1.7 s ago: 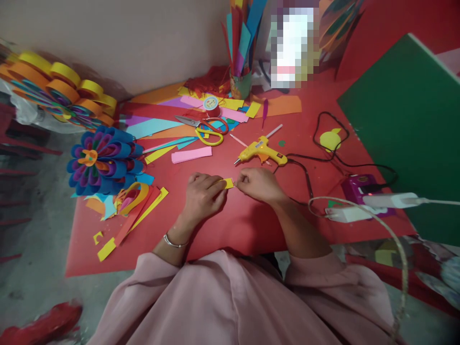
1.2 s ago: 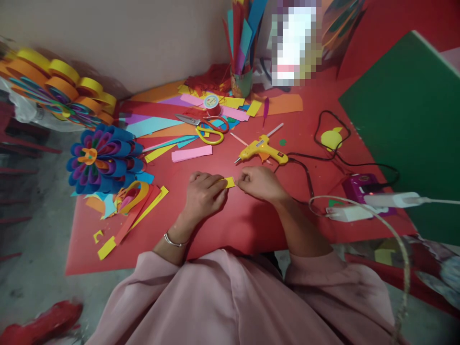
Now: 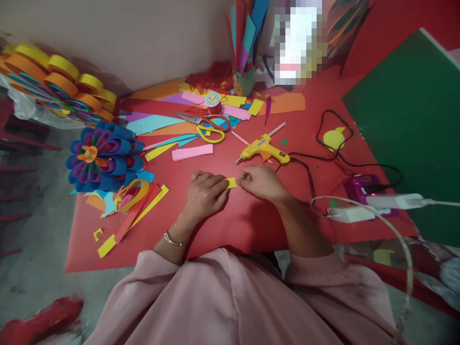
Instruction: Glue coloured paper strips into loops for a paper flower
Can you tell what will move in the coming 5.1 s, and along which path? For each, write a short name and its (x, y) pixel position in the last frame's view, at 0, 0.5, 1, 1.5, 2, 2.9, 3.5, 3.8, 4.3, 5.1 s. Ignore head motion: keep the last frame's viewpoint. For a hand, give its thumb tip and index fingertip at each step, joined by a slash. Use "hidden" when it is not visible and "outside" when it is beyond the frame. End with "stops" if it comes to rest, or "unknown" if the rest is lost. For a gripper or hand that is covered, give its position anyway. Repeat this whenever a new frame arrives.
right hand: (240, 180)/(242, 184) (240, 180)/(241, 184) (241, 181)/(241, 183) (240, 184)/(239, 184) (248, 185)/(239, 182) (246, 190)/(234, 185) stops

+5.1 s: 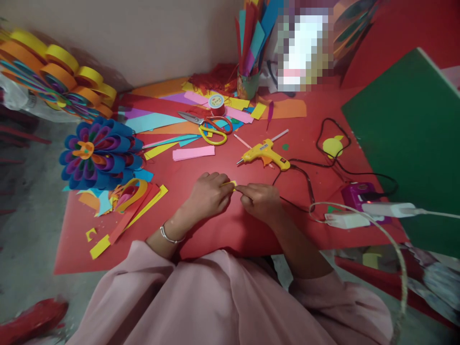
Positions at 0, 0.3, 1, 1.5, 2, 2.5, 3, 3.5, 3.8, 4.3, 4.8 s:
right hand: (246, 193)/(235, 187) (247, 194)/(235, 188) (247, 193)/(237, 186) (245, 194)/(235, 188) (246, 200)/(235, 191) (240, 189)/(240, 191) (238, 185)/(237, 188) (242, 184)/(236, 186) (238, 185)/(244, 189) (244, 182)/(241, 187) (240, 183)/(237, 184)

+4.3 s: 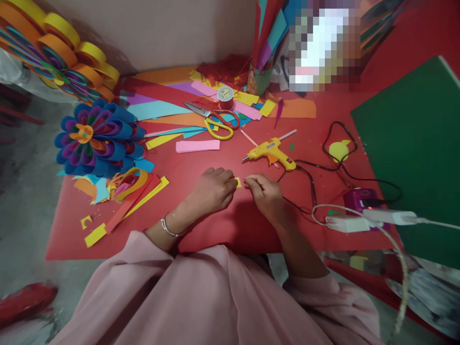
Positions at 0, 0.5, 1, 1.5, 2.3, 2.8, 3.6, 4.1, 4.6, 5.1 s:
right hand: (248, 179)/(245, 185) (245, 180)/(242, 181) (245, 181)/(246, 177) (245, 180)/(244, 179) (246, 179)/(247, 183) (248, 176)/(243, 183) (241, 174)/(238, 178) (242, 179)/(243, 179) (246, 174)/(246, 183) (245, 177)/(240, 176)

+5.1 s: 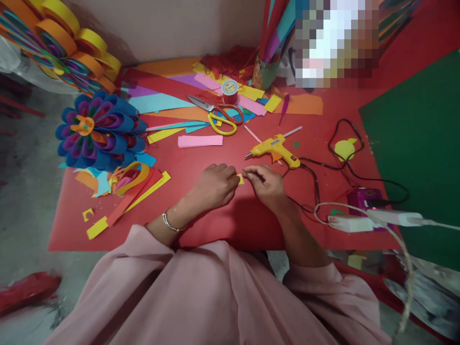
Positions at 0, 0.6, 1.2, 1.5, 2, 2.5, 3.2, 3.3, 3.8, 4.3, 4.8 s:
right hand: (248, 173)/(243, 172) (247, 174)/(244, 169) (250, 181)/(244, 176) (249, 193)/(240, 185) stops

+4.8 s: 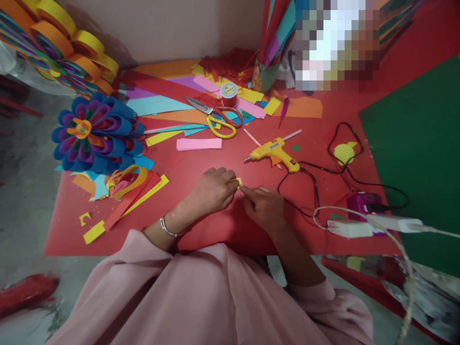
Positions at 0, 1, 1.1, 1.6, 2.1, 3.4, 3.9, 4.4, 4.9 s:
yellow nested paper loop petal: (238, 181) (238, 181) (238, 181) (238, 181) (238, 182) (237, 185) (238, 186) (239, 185) (229, 187)
left hand: (233, 188)/(235, 187) (234, 188)/(235, 187) (234, 188)/(235, 187) (234, 188)/(235, 186) (234, 189)/(236, 187) (237, 188)/(241, 182) (239, 183)/(240, 177) (242, 187)/(245, 176) (231, 196)/(228, 176)
right hand: (247, 195)/(239, 188) (247, 195)/(239, 188) (248, 195)/(239, 187) (248, 195)/(239, 188) (248, 195)/(239, 187) (253, 189)/(244, 182) (253, 189)/(244, 183) (262, 185)/(252, 179) (266, 182)/(258, 174)

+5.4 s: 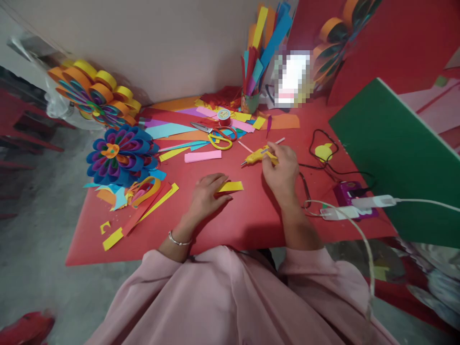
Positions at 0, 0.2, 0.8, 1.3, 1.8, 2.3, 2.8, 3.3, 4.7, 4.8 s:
yellow nested paper loop petal: (229, 187) (230, 187) (227, 186) (225, 191) (221, 186) (221, 186) (226, 186) (157, 200) (124, 205) (123, 203)
left hand: (231, 195)/(229, 178) (232, 195)/(229, 178) (230, 193)/(227, 176) (219, 181)/(219, 176) (232, 200)/(222, 174) (224, 197)/(209, 173) (225, 192)/(223, 179) (162, 203)/(157, 194) (138, 216)/(141, 214) (139, 217)/(141, 214)
right hand: (268, 156)/(267, 143) (268, 156)/(267, 146) (269, 159)/(267, 149) (270, 158)/(267, 149) (264, 162)/(260, 153) (240, 184)/(233, 176) (235, 184)/(233, 182) (234, 184)/(231, 179) (171, 194)/(173, 185) (172, 194)/(175, 186)

